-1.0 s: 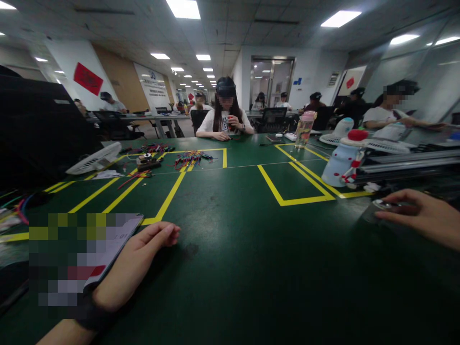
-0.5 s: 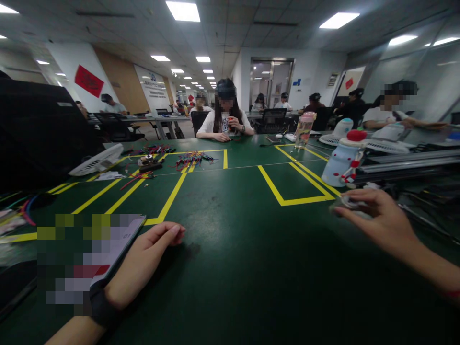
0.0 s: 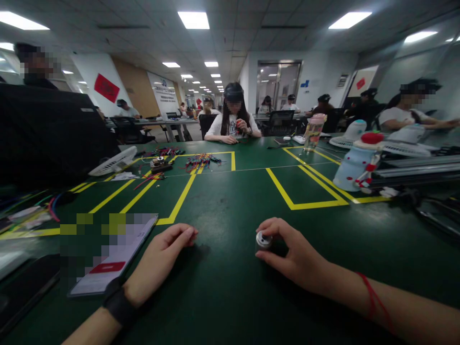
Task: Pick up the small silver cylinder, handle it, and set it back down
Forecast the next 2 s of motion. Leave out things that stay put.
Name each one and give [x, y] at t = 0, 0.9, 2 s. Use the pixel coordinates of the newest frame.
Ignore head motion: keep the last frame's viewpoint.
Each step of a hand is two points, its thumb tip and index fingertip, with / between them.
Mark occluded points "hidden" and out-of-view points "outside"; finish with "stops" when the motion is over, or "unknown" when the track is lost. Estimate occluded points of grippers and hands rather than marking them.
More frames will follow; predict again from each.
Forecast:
left hand: [195, 229]/[199, 236] [264, 237]/[271, 242] [239, 235]/[244, 239]

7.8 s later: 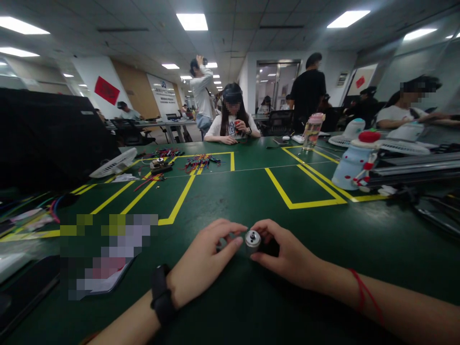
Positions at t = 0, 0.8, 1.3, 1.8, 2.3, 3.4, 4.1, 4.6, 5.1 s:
small silver cylinder: [252, 242] [263, 241] [378, 210] [384, 217] [384, 217] [384, 217] [384, 217] [374, 209] [259, 241]
left hand: [239, 239]/[248, 233] [249, 246]/[251, 239] [186, 229]/[189, 238] stops
right hand: [254, 259]/[250, 235] [266, 254]/[261, 234] [368, 217]/[369, 201] [281, 259]/[270, 232] [370, 200]/[368, 196] [400, 207]/[391, 206] [394, 206]/[395, 205] [369, 213]/[380, 203] [260, 257]/[258, 236]

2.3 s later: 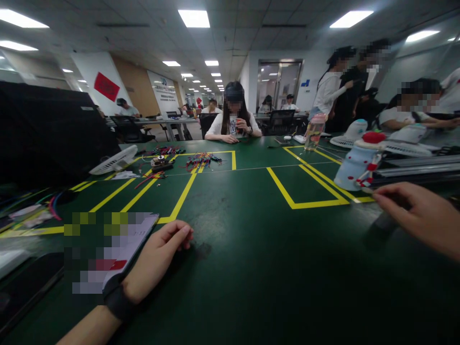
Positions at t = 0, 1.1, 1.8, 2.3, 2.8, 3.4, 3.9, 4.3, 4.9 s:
small silver cylinder: [385, 219] [385, 219] [385, 219] [379, 210] [263, 241] [262, 247] [267, 245] [270, 243] [393, 218]
tiny metal gear: hidden hidden hidden hidden hidden hidden [250, 241] [257, 253] [255, 254]
left hand: [191, 227]/[194, 236] [191, 229]/[192, 236] [191, 230]/[194, 235] [192, 230]/[194, 236] [191, 231]/[195, 236] [263, 236]/[268, 239] [251, 240]/[253, 242] [257, 256]/[259, 249] [178, 232]/[184, 232]
right hand: [375, 202]/[373, 197] [406, 208]/[396, 208] [399, 207]/[400, 207] [373, 214]/[385, 204] [265, 256]/[262, 236] [261, 266]/[259, 235] [266, 260]/[263, 238] [268, 254]/[266, 235] [385, 220]/[392, 206]

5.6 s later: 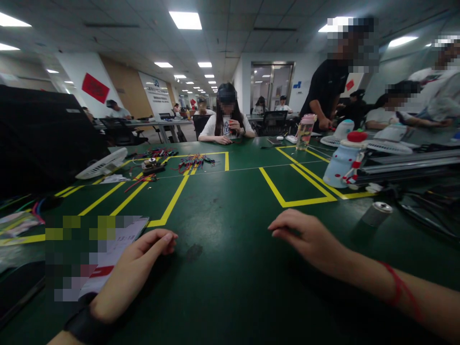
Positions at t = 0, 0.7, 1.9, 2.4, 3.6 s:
small silver cylinder: [377, 214] [377, 214] [368, 209] [255, 245] [271, 233]
left hand: [171, 237]/[177, 237] [173, 237]/[177, 238] [177, 237]/[180, 239] [177, 239]/[181, 240] [239, 240]/[243, 234]
right hand: [279, 231]/[274, 230] [386, 204]/[384, 203] [360, 218]/[365, 199] [261, 265]/[251, 232] [272, 244]/[270, 226]

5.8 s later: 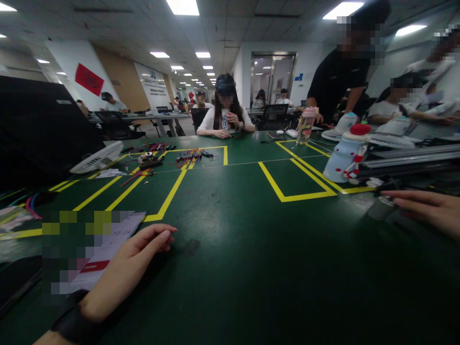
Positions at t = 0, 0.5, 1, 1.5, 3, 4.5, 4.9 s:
small silver cylinder: [381, 208] [379, 206] [252, 239] [252, 241] [377, 210] stops
left hand: [169, 233]/[175, 229] [170, 234]/[176, 231] [169, 234]/[175, 230] [247, 233]/[255, 231] [173, 228]/[174, 230] [175, 235]/[177, 236] [174, 236]/[177, 237]
right hand: [395, 199]/[391, 195] [372, 207]/[387, 199] [252, 257]/[251, 233] [252, 261]/[250, 234] [352, 211]/[364, 188] unknown

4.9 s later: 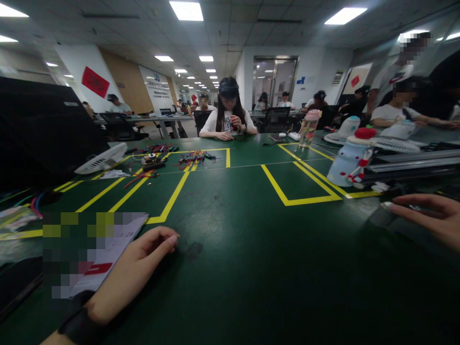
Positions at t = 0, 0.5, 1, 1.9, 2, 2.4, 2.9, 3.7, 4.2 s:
small silver cylinder: [383, 214] [384, 214] [255, 245] [258, 244] [261, 244] [275, 232] [384, 213] stops
tiny metal gear: hidden hidden hidden [244, 227] [247, 241] [249, 254] [249, 254] hidden hidden
left hand: [178, 239]/[180, 241] [178, 239]/[179, 240] [178, 238]/[179, 239] [242, 227]/[246, 229] [244, 239]/[247, 241] [227, 229]/[231, 227] [175, 232]/[179, 232] [184, 239]/[190, 237] [184, 241]/[188, 242]
right hand: [390, 208]/[400, 204] [379, 216]/[394, 208] [259, 263]/[256, 239] [258, 261]/[251, 233] [261, 260]/[254, 235] [276, 243]/[274, 219] [375, 214]/[388, 198] [383, 197]/[386, 196] [394, 199]/[399, 204]

